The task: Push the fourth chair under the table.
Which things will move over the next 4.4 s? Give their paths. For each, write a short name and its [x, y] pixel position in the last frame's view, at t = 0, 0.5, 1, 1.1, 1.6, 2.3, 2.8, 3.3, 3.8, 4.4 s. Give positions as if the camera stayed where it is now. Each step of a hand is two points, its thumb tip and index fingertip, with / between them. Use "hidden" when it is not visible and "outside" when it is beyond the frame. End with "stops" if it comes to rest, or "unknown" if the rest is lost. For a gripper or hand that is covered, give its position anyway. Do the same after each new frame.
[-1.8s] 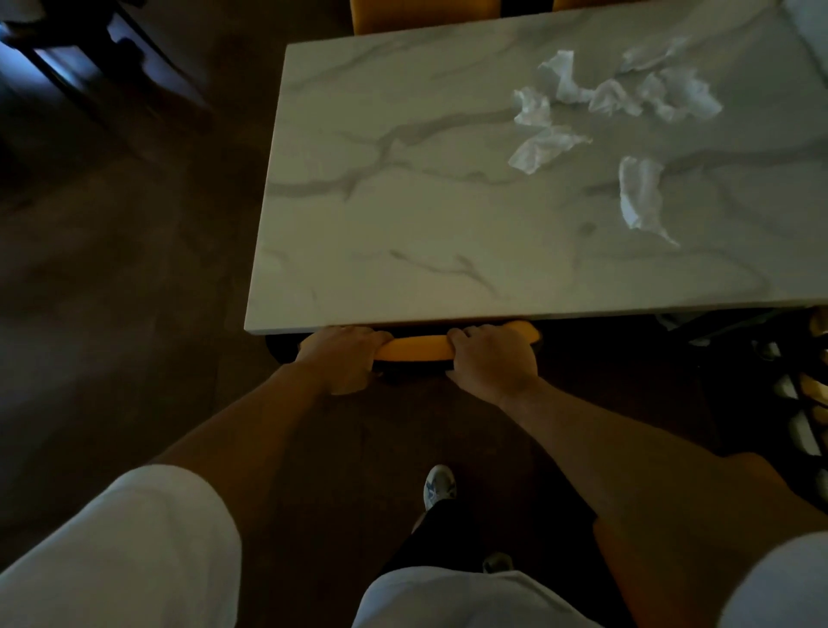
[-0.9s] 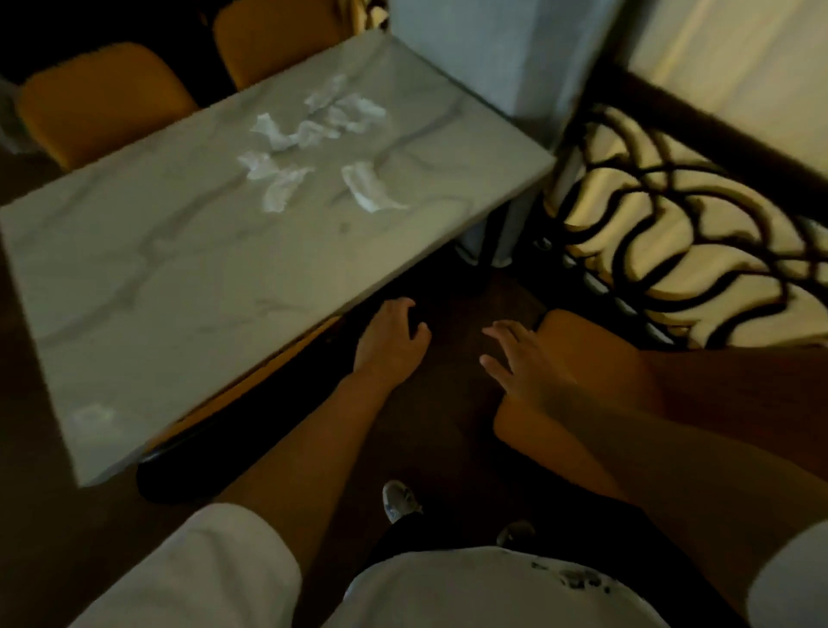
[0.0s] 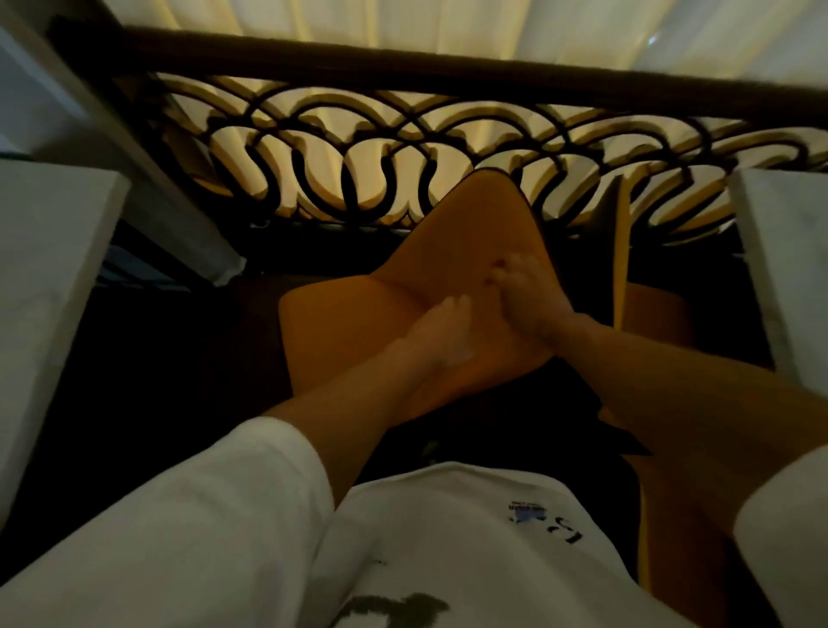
orange chair with black back: [414, 298] [450, 286] [434, 288] [424, 288] [339, 288] [307, 305] [311, 294] [307, 302] [323, 315] [324, 332]
left hand: [489, 330]/[473, 306] [571, 263]/[503, 258] [559, 268]/[486, 263] [548, 268]/[477, 262] [424, 313]/[382, 262] [396, 336]/[351, 290] [386, 322]/[357, 312] [386, 328]/[360, 314] [399, 341]/[367, 316] [405, 353]/[360, 335]
right hand: [507, 286]/[489, 272] [498, 220]/[516, 174] [491, 216]/[496, 215] [482, 215]/[486, 214] [390, 231]/[397, 225] [332, 260]/[321, 249] [376, 291]/[353, 281] [404, 291]/[353, 288] [388, 284]/[373, 302] [400, 312]/[370, 319]

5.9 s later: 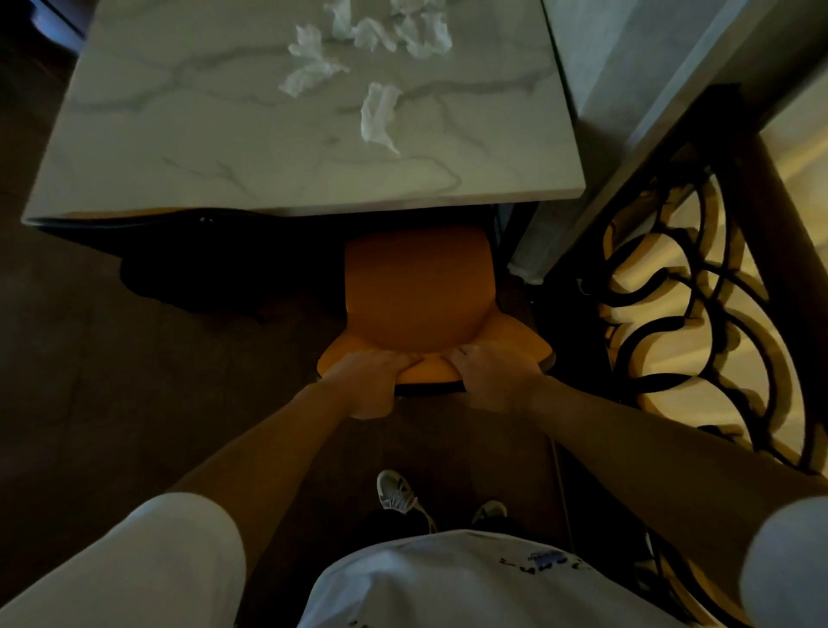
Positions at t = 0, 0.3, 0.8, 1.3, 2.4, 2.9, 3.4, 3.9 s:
orange chair with black back: [427, 330] [421, 300] [413, 287] [417, 276] [424, 246] [424, 230] [425, 225] [425, 221]
left hand: [395, 391]/[423, 349] [393, 357]/[423, 319] [396, 334]/[423, 297] [398, 321]/[424, 284] [398, 269]/[420, 234] [401, 249]/[420, 215] [403, 245]/[420, 211] [404, 240]/[421, 208]
right hand: [444, 391]/[447, 357] [437, 356]/[442, 322] [435, 334]/[437, 298] [439, 318]/[442, 282] [437, 265]/[441, 237] [440, 248]/[442, 219] [440, 242]/[442, 213] [440, 238]/[441, 211]

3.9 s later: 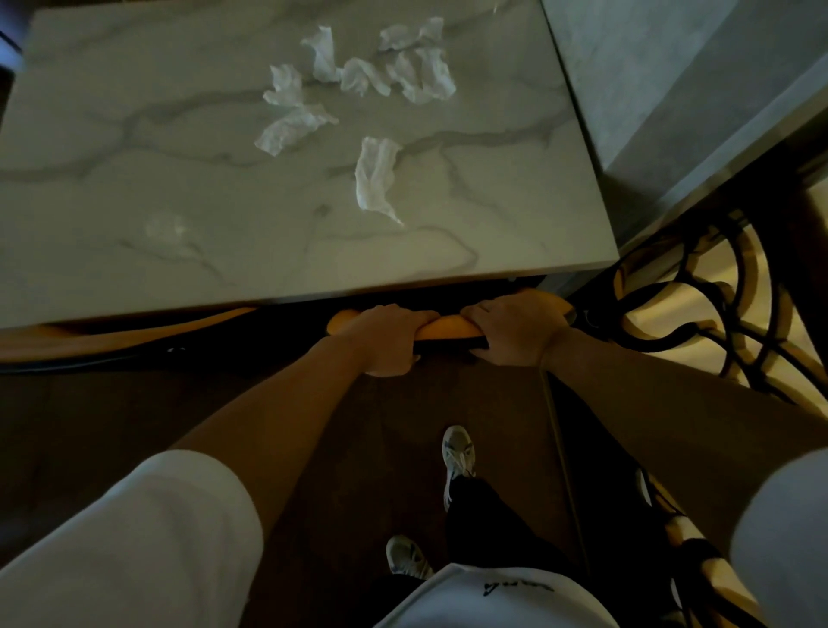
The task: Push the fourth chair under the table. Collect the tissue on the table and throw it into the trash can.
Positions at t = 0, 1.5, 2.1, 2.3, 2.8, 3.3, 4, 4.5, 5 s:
orange chair with black back: [448, 329] [444, 310] [434, 310] stops
left hand: [422, 352]/[439, 307] [430, 344]/[432, 294] [298, 343]/[292, 310] [158, 386]/[155, 347] outside outside outside outside outside
right hand: [466, 347]/[463, 308] [451, 343]/[451, 288] [306, 320]/[334, 311] [231, 366]/[256, 335] outside outside outside outside outside

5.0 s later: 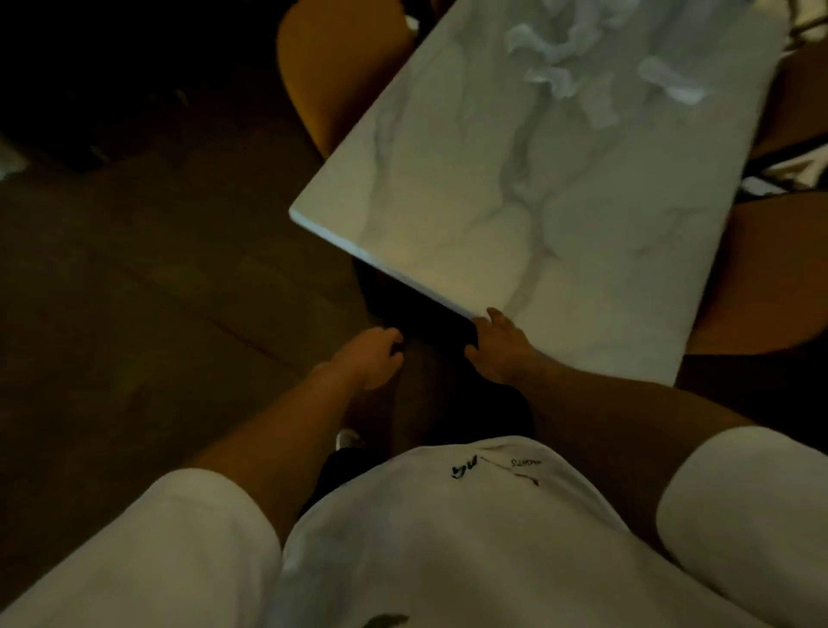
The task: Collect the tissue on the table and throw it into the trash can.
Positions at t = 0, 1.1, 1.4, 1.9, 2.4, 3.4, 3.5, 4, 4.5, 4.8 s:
crumpled white tissue: [554, 82] [554, 82] [554, 82] [554, 82] [559, 82] [575, 84] [573, 84] [537, 54] [521, 46] [548, 19]
crumpled white tissue: [598, 101] [598, 101] [598, 101] [598, 101] [591, 85] [630, 78] [630, 81] [595, 54] [561, 52] [567, 50]
crumpled white tissue: [673, 80] [673, 80] [673, 80] [673, 80] [673, 80] [650, 80] [642, 87] [599, 58] [562, 51] [567, 50]
crumpled white tissue: [533, 43] [533, 43] [533, 43] [533, 43] [533, 43] [533, 43] [533, 43] [511, 41] [509, 43] [545, 21]
crumpled white tissue: [581, 32] [581, 32] [581, 32] [581, 32] [581, 32] [581, 32] [581, 32] [580, 40] [559, 56] [565, 54]
left hand: [397, 352]/[395, 339] [446, 201]/[440, 180] [450, 185]/[451, 167] [470, 161]/[469, 142] [552, 92]/[546, 82] [566, 88]/[562, 84] [564, 87]/[561, 85] [531, 56]/[530, 56] [531, 51]/[530, 55] [540, 19]/outside
right hand: [464, 345]/[477, 318] [488, 216]/[514, 216] [491, 207]/[523, 211] [516, 174]/[541, 172] [585, 103]/[599, 90] [630, 90]/[629, 93] [625, 93]/[625, 95] [583, 62]/[620, 31] [558, 55]/[569, 56] [562, 58]/[573, 50]

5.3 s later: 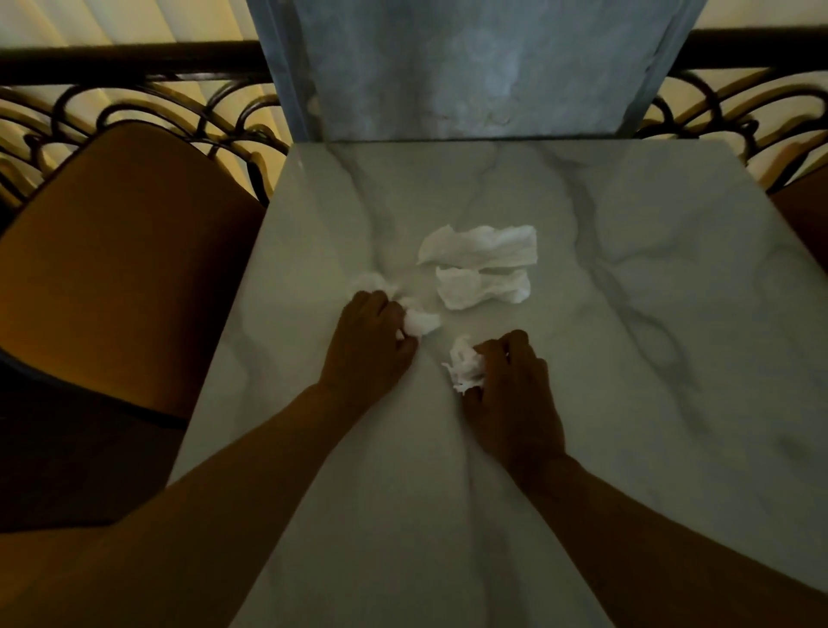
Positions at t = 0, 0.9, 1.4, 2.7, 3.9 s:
crumpled white tissue: [408, 315] [418, 338] [456, 298] hidden hidden
crumpled white tissue: [467, 365] [488, 384] [496, 379] hidden hidden
crumpled white tissue: [467, 365] [488, 384] [497, 379] hidden hidden
crumpled white tissue: [404, 313] [412, 339] [452, 299] hidden hidden
crumpled white tissue: [466, 365] [483, 385] [490, 380] outside hidden
crumpled white tissue: [388, 300] [402, 334] [448, 300] outside outside
crumpled white tissue: [483, 287] [518, 365] [517, 373] outside hidden
crumpled white tissue: [479, 247] [479, 247] [458, 284] hidden hidden
left hand: [400, 333]/[390, 319] [423, 345]/[415, 332] [454, 321]/[446, 296] unknown
right hand: [473, 391]/[481, 358] [485, 405]/[504, 387] [485, 399]/[505, 365] unknown

